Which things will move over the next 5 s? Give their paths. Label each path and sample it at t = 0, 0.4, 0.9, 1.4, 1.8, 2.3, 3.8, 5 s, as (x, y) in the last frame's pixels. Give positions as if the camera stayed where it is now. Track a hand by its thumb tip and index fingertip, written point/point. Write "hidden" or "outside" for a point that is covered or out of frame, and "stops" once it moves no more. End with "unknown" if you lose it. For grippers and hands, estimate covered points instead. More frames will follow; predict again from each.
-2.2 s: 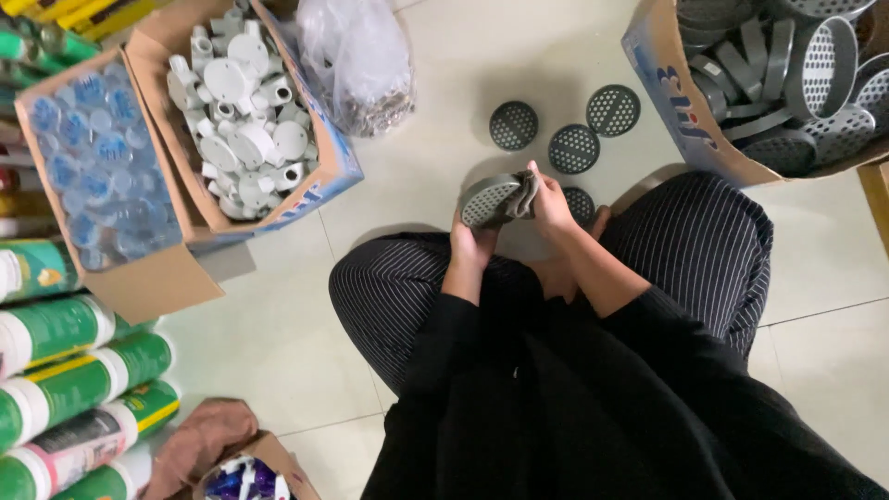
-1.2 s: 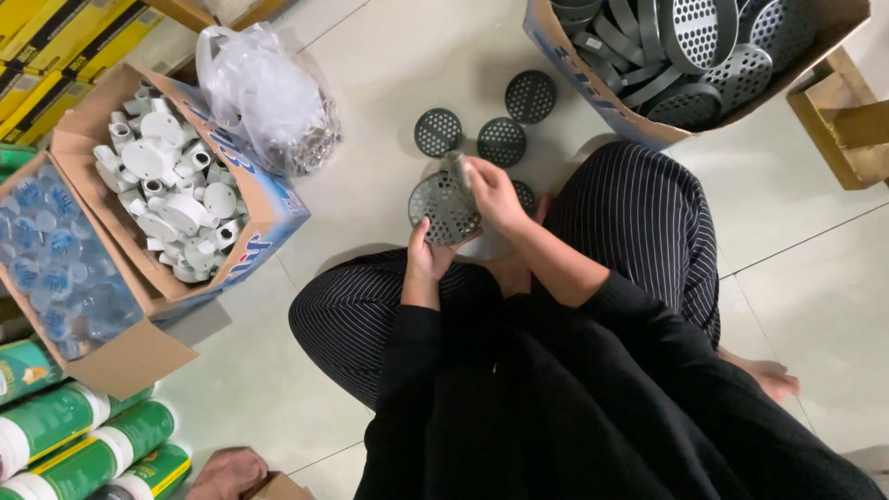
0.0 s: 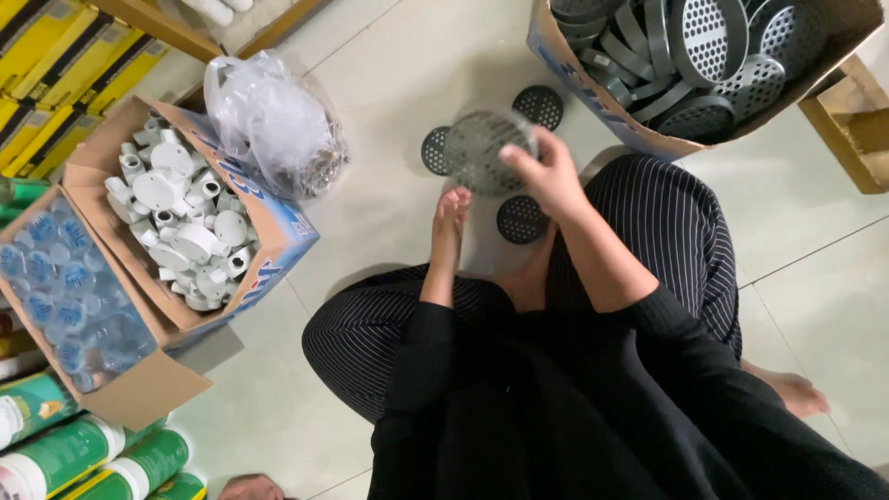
gray cleaning cloth: (551, 112) (603, 55) (517, 167) (440, 258) (440, 229) (443, 234) (478, 225) (680, 110)
round gray drain strainer: (490, 153) (610, 8) outside outside hidden hidden hidden hidden
round gray drain strainer: (440, 150) (451, 170) (444, 200) (449, 254) (445, 259) (441, 244) (436, 217) (751, 96)
left hand: (449, 196)/(464, 191) (462, 209)/(465, 204) (451, 215)/(449, 220) (420, 250)/(445, 238) (415, 243)/(448, 225) (418, 226)/(437, 218) (440, 228)/(418, 209) (538, 237)/(541, 207)
right hand: (494, 149)/(504, 134) (618, 46)/(606, 24) (534, 135)/(525, 140) (436, 299)/(428, 273) (451, 259)/(422, 234) (454, 262)/(443, 211) (457, 226)/(469, 220) (718, 94)/(682, 65)

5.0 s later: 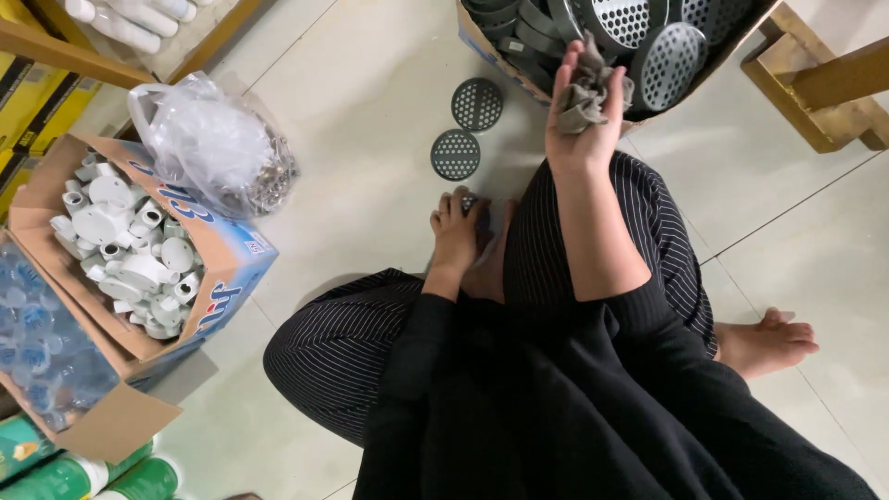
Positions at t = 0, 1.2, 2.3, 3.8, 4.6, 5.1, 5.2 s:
gray cleaning cloth: (590, 90) (392, 240) (388, 244) (488, 136) (512, 80) (394, 224) (397, 220)
round gray drain strainer: (469, 210) (405, 264) (390, 234) (460, 91) (629, 15) stops
round gray drain strainer: (456, 154) (456, 154) (456, 154) (456, 154) (426, 182) (378, 249) (378, 249)
round gray drain strainer: (476, 104) (476, 104) (476, 104) (476, 104) (476, 104) (452, 172) (447, 185)
left hand: (487, 232)/(486, 201) (376, 241)/(383, 223) (361, 238)/(403, 224) (412, 193)/(446, 187) (450, 183)/(451, 167) (413, 232)/(411, 227) (404, 244)/(411, 247)
right hand: (622, 71)/(587, 44) (380, 252)/(387, 232) (374, 254)/(374, 228) (474, 106)/(478, 90) (524, 64)/(506, 64) (388, 239)/(383, 208) (389, 229)/(390, 212)

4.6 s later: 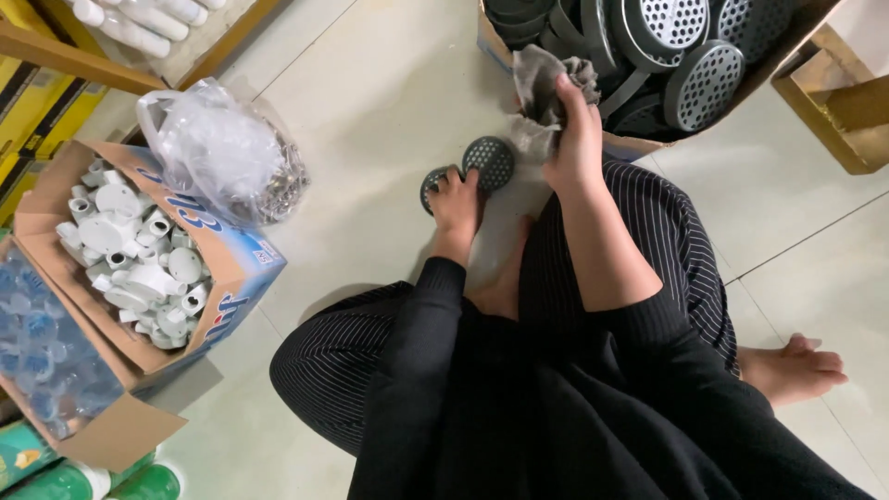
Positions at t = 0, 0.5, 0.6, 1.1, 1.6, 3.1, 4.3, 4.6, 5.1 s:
gray cleaning cloth: (546, 94) (413, 237) (415, 232) (453, 232) (435, 213) (377, 246) (603, 98) (630, 96) (473, 170)
round gray drain strainer: (443, 190) (394, 260) (394, 260) (394, 260) (394, 260) hidden (405, 252) (417, 244) (419, 240)
round gray drain strainer: (488, 162) (466, 213) (461, 223) (439, 272) (441, 254) (384, 283) (645, 51) (664, 107) (664, 107)
left hand: (469, 192)/(470, 177) (432, 245)/(430, 240) (423, 258)/(430, 261) (441, 283)/(440, 277) (456, 288)/(452, 281) (346, 249)/(390, 225) (431, 265)/(399, 233) (438, 254)/(412, 223) (380, 239)/(422, 214)
right hand: (561, 79)/(540, 77) (407, 253)/(402, 221) (408, 242)/(408, 223) (439, 213)/(438, 231) (437, 196)/(431, 215) (386, 280)/(379, 266) (634, 84)/(611, 79) (636, 87)/(639, 90) (492, 160)/(476, 159)

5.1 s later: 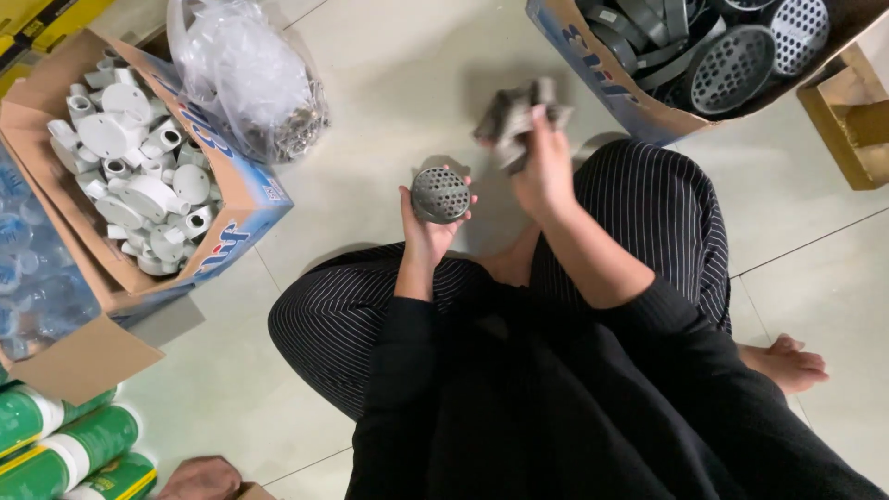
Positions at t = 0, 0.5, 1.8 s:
gray cleaning cloth: (517, 119) (399, 212) (447, 191)
round gray drain strainer: (440, 194) (435, 199) (426, 206)
left hand: (401, 186)/(446, 169) (406, 212)/(437, 182) (467, 212)/(418, 185)
right hand: (539, 110)/(521, 109) (396, 243)/(387, 203) (438, 189)/(427, 208)

